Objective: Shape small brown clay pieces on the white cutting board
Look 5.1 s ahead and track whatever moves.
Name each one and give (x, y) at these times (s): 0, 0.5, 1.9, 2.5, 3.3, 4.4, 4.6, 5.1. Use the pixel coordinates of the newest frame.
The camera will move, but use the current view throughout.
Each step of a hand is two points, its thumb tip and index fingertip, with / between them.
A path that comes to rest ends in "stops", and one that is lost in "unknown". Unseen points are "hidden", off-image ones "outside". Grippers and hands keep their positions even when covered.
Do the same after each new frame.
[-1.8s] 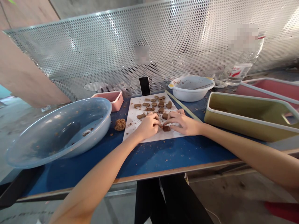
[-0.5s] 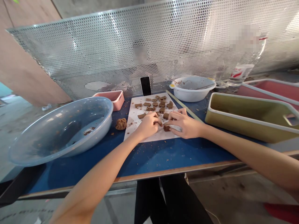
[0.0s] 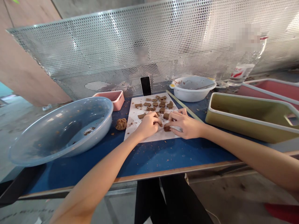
oblong brown clay piece: (160, 123) (160, 122) hidden hidden hidden (154, 114) stops
left hand: (155, 123)/(162, 128) (155, 123)/(162, 125) (155, 124)/(165, 121) (155, 123)/(164, 120) (155, 123)/(164, 120) (140, 116)/(144, 113) (128, 122)/(126, 120) (127, 120)/(126, 119)
right hand: (171, 128)/(166, 128) (172, 123)/(167, 122) (176, 134)/(170, 129) (175, 134)/(170, 129) (176, 133)/(170, 128) (170, 106)/(166, 104) (172, 107)/(167, 105) (173, 107)/(169, 105)

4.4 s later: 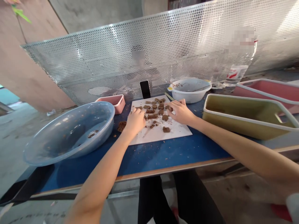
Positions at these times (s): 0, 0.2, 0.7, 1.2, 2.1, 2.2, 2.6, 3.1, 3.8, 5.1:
small brown clay piece: hidden hidden hidden hidden hidden hidden (158, 119) (162, 116) stops
left hand: (140, 118)/(143, 115) (128, 124)/(127, 122) (128, 122)/(127, 121) (127, 120)/(127, 118) (133, 108)/(133, 112) (141, 107)/(140, 115) (163, 116)/(161, 124) (158, 111)/(161, 122) (151, 110)/(155, 112) (151, 113)/(155, 112)
right hand: (168, 108)/(164, 106) (169, 109)/(165, 107) (171, 109)/(167, 107) (170, 110)/(166, 109) (169, 111)/(165, 110) (168, 112)/(165, 110) (162, 122)/(159, 116) (166, 114)/(164, 115) (165, 114)/(162, 114) (165, 117)/(167, 122)

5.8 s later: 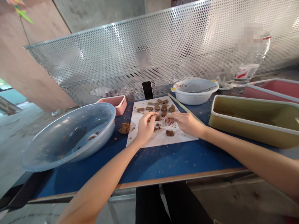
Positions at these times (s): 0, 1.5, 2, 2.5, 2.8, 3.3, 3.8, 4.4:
right hand: (178, 120)/(164, 120) (169, 119)/(171, 120) (170, 116)/(167, 118) (168, 122)/(168, 121) (169, 120)/(168, 121) (173, 119)/(167, 121) (167, 123)/(170, 122) (168, 122)/(168, 123)

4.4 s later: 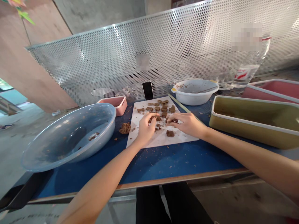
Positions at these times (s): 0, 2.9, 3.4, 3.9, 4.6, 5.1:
small brown clay piece: (169, 121) (157, 119) hidden hidden (146, 120) (148, 120)
left hand: (155, 118)/(159, 116) (151, 112)/(159, 115) (140, 108)/(153, 108) (138, 111)/(147, 107) (141, 112)/(150, 110) (142, 113)/(150, 110)
right hand: (168, 123)/(169, 123) (159, 120)/(161, 123) unknown

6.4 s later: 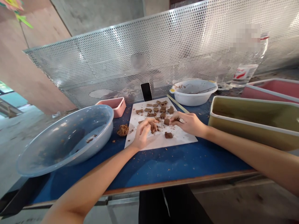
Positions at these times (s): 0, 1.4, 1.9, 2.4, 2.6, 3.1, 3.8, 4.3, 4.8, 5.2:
right hand: (171, 121)/(171, 122) (173, 120)/(169, 123) (170, 124)/(169, 123) (171, 125)/(167, 125) (169, 127)/(170, 127) (171, 124)/(169, 126) (169, 127)/(171, 126) (172, 124)/(168, 126) (171, 124)/(167, 125) (172, 124)/(164, 119)

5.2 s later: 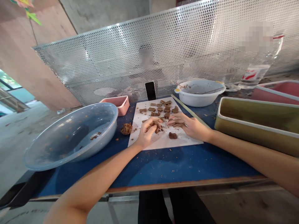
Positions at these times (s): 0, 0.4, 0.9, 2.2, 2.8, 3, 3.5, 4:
small brown clay piece: (158, 126) (158, 126) (157, 126) (157, 126) (158, 126) (158, 126) (168, 130) (169, 130)
left hand: (158, 125)/(161, 123) (157, 125)/(160, 123) (156, 124)/(160, 123) (157, 123)/(160, 122) (158, 123)/(161, 123) (160, 123)/(161, 123) (171, 128)/(170, 133) (171, 130)/(170, 131)
right hand: (177, 124)/(169, 119) (174, 124)/(172, 123) (175, 121)/(175, 123) (171, 125)/(168, 121) (172, 127)/(170, 111) (172, 127)/(169, 111) (173, 128)/(171, 108) (171, 132)/(168, 130)

